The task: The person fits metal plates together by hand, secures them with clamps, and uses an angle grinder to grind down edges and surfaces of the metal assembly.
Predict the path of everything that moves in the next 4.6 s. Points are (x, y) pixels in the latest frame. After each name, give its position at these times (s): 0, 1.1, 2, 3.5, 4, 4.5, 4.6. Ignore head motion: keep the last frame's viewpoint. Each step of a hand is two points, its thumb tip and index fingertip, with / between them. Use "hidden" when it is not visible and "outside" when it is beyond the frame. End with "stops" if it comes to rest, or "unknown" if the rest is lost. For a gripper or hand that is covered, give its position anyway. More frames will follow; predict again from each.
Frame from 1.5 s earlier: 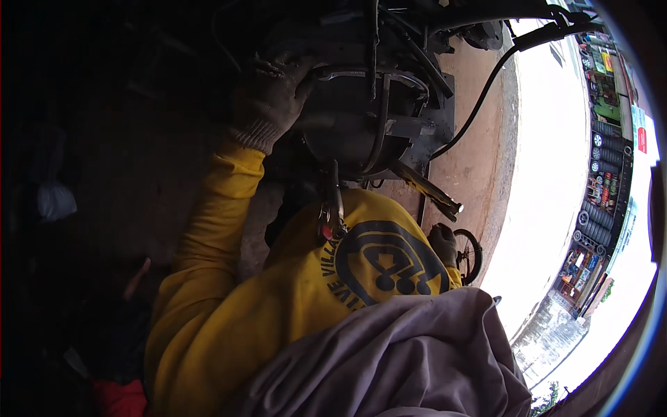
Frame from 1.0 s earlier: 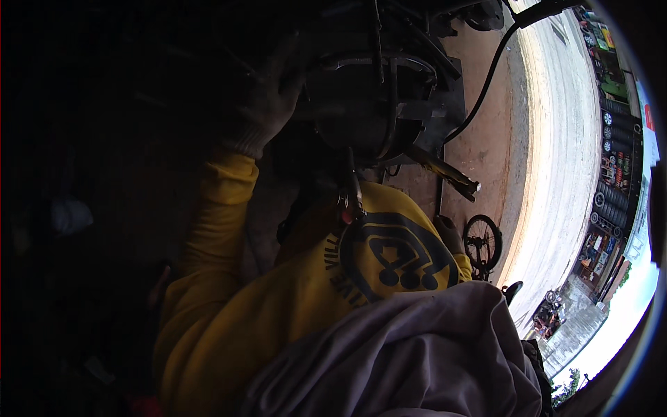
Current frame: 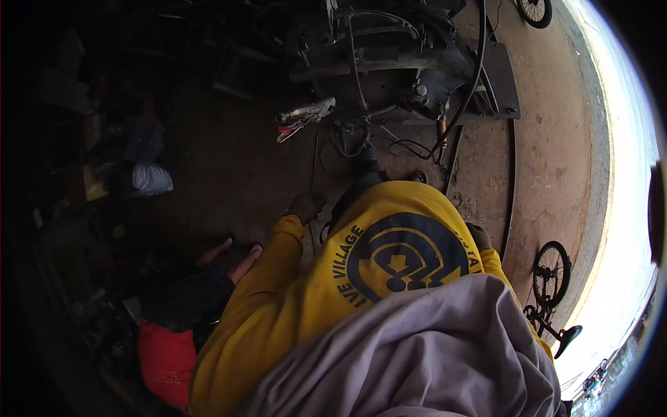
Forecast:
left hand: (324, 202)/(323, 205) (308, 63)/(299, 42) (314, 64)/(309, 44) (315, 63)/(312, 45) (315, 61)/(311, 43) (305, 63)/(301, 46) (300, 62)/(296, 48)
right hand: (465, 222)/(462, 226) (452, 210)/(446, 214) (428, 217)/(427, 219) (435, 213)/(436, 218) (432, 216)/(431, 220) (436, 223)/(433, 226) (442, 219)/(438, 223)

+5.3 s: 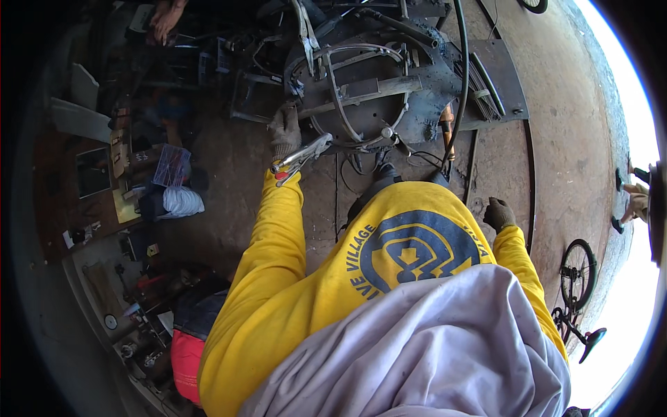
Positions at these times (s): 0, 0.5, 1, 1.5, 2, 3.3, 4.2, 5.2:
left hand: (292, 106)/(292, 105) (298, 106)/(296, 106) (300, 107)/(300, 105) (304, 110)/(303, 105) (307, 114)/(305, 104) (303, 106)/(303, 102) (303, 104)/(304, 102) (309, 105)/(306, 101)
right hand: (491, 195)/(486, 198) (486, 208)/(483, 212) (482, 192)/(479, 196) (487, 191)/(485, 199) (485, 191)/(484, 196) (487, 190)/(485, 195) (499, 186)/(497, 190) (486, 189)/(488, 192)

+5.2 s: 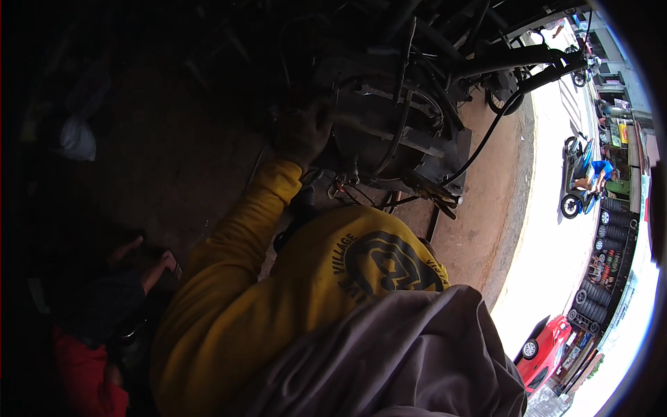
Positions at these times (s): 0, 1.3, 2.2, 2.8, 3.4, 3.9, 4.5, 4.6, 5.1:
left hand: (332, 110)/(323, 103) (328, 109)/(323, 99) (313, 105)/(308, 98) (321, 100)/(305, 86) (432, 116)/(436, 104) (422, 107)/(415, 97) (417, 119)/(408, 103) (415, 119)/(405, 106) (416, 119)/(405, 107)
right hand: (409, 236)/(407, 238) (397, 239)/(391, 242) (395, 242)/(393, 245) (413, 241)/(410, 245) (414, 229)/(410, 232) (412, 229)/(410, 230) (412, 222)/(407, 226) (415, 220)/(411, 224) (417, 218)/(413, 222)

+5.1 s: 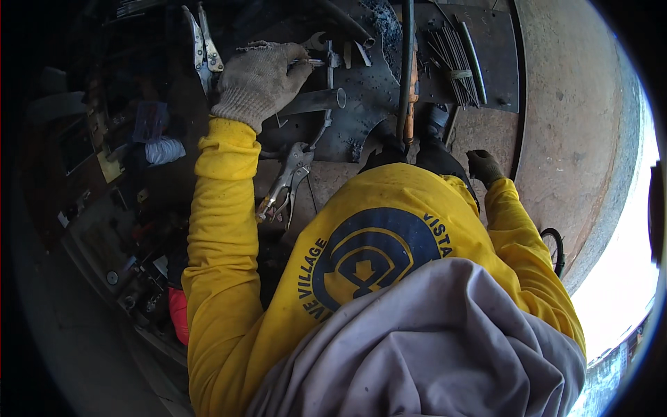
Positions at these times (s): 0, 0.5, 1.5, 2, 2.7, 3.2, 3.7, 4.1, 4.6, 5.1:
left hand: (310, 68)/(296, 59) (312, 64)/(298, 53) (313, 68)/(303, 57) (237, 51)/(244, 30) (195, 92)/(193, 74) (204, 95)/(204, 79) (216, 102)/(216, 89) (221, 103)/(220, 89) (228, 103)/(227, 88) (230, 114)/(229, 99)
right hand: (466, 151)/(466, 154) (362, 135)/(366, 100) (320, 107)/(333, 79) (328, 109)/(334, 85) (328, 116)/(329, 94) (336, 124)/(332, 99) (336, 125)/(334, 101) (337, 127)/(334, 102) (339, 126)/(336, 102) (350, 120)/(347, 89)

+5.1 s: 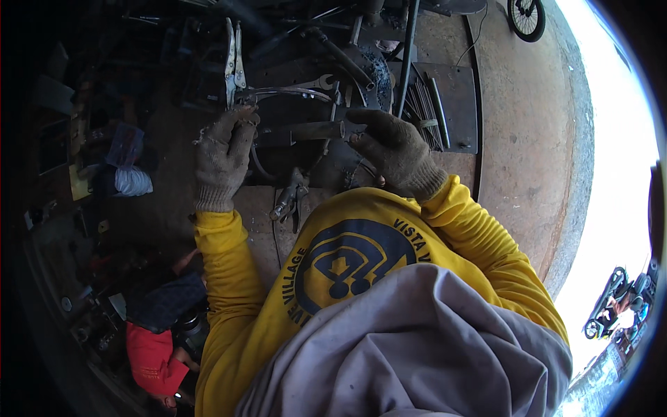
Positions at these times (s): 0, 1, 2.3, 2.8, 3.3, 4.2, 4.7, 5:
orange angle grinder: hidden (380, 131) (501, 135) (472, 132) (447, 101) (438, 96) (436, 95) (434, 93)
left hand: (251, 124)/(252, 110) (211, 241)/(203, 223) (386, 250)/(386, 232) (499, 169)/(483, 141) (458, 109)/(445, 89) (447, 108)/(438, 85) (441, 106)/(438, 84) (439, 103)/(434, 82)
right hand: (355, 144)/(352, 121) (383, 139)/(392, 136) (474, 209)/(492, 191) (499, 219)/(505, 181) (511, 193)/(501, 135) (518, 180)/(503, 122) (525, 176)/(500, 129) (526, 174)/(500, 125)

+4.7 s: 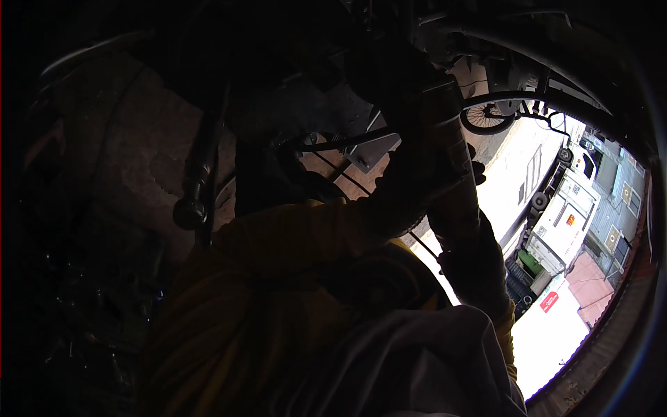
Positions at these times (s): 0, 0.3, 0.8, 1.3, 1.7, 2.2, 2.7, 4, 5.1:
orange angle grinder: (442, 144) (444, 142) (442, 144) (476, 189) (469, 205) (412, 176) (320, 106) (324, 90) (315, 80)
left hand: (458, 173)/(460, 144) (461, 170)/(462, 142) (455, 170)/(458, 142) (494, 234)/(499, 182) (480, 250)/(491, 208) (430, 190)/(424, 175) (343, 98)/(327, 91) (345, 89)/(332, 67) (327, 90)/(302, 74)
right hand: (446, 257)/(459, 214) (449, 257)/(463, 213) (449, 258)/(464, 210) (434, 270)/(452, 236) (421, 263)/(417, 232) (388, 238)/(394, 219) (366, 230)/(375, 216) (378, 221)/(379, 212) (373, 220)/(375, 211)

